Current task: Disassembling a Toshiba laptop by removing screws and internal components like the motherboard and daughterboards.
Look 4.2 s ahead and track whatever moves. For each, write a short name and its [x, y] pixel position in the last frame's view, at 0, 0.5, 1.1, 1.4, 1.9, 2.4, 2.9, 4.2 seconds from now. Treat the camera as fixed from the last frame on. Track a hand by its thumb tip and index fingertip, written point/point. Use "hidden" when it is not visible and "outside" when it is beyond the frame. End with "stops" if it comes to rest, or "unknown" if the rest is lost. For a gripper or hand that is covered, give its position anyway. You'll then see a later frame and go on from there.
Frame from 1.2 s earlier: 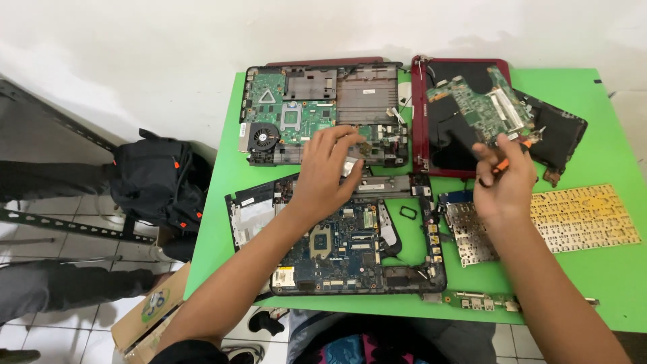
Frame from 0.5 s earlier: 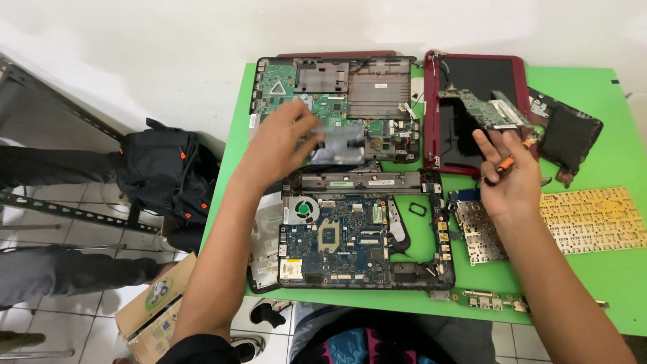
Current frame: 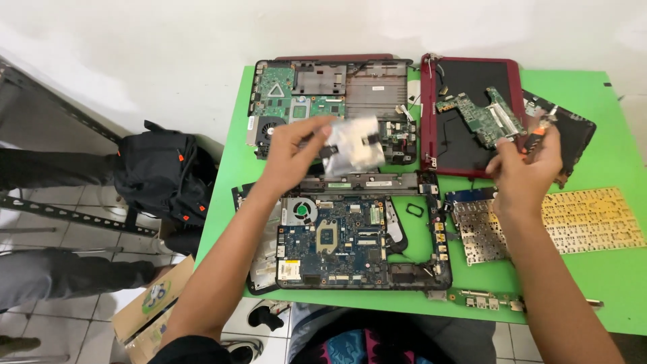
silver metal drive caddy: [353, 146] [394, 207] [392, 201] [389, 205] [395, 197] [465, 117] [487, 85] [487, 85]
orange and black screwdriver: [536, 136] [440, 178] [436, 180] [435, 179] [439, 169] [502, 152] [474, 152] [454, 161]
left hand: [328, 131]/[336, 118] [379, 184]/[399, 175] [376, 182]/[391, 178] [374, 184]/[391, 180] [375, 179]/[382, 151] [364, 184]/[369, 173] [365, 193]/[365, 178] [362, 192]/[366, 177]
right hand: [504, 142]/[532, 112] [422, 189]/[425, 187] [418, 192]/[419, 184] [419, 191]/[422, 188] [426, 178]/[425, 172] [492, 144]/[493, 130] [458, 162]/[460, 151] [439, 169]/[441, 155]

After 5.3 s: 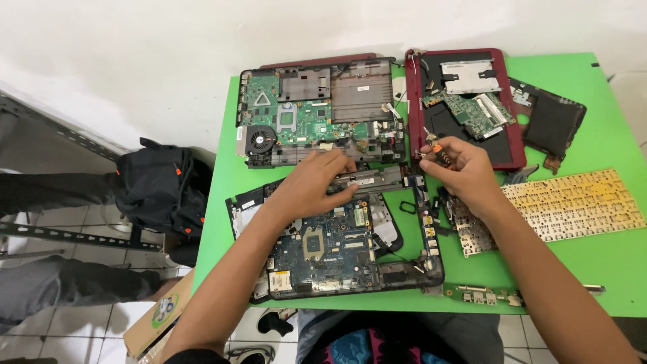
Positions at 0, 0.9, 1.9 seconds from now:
left hand: [354, 187]/[350, 175] [343, 172]/[340, 170] [346, 174]/[346, 168]

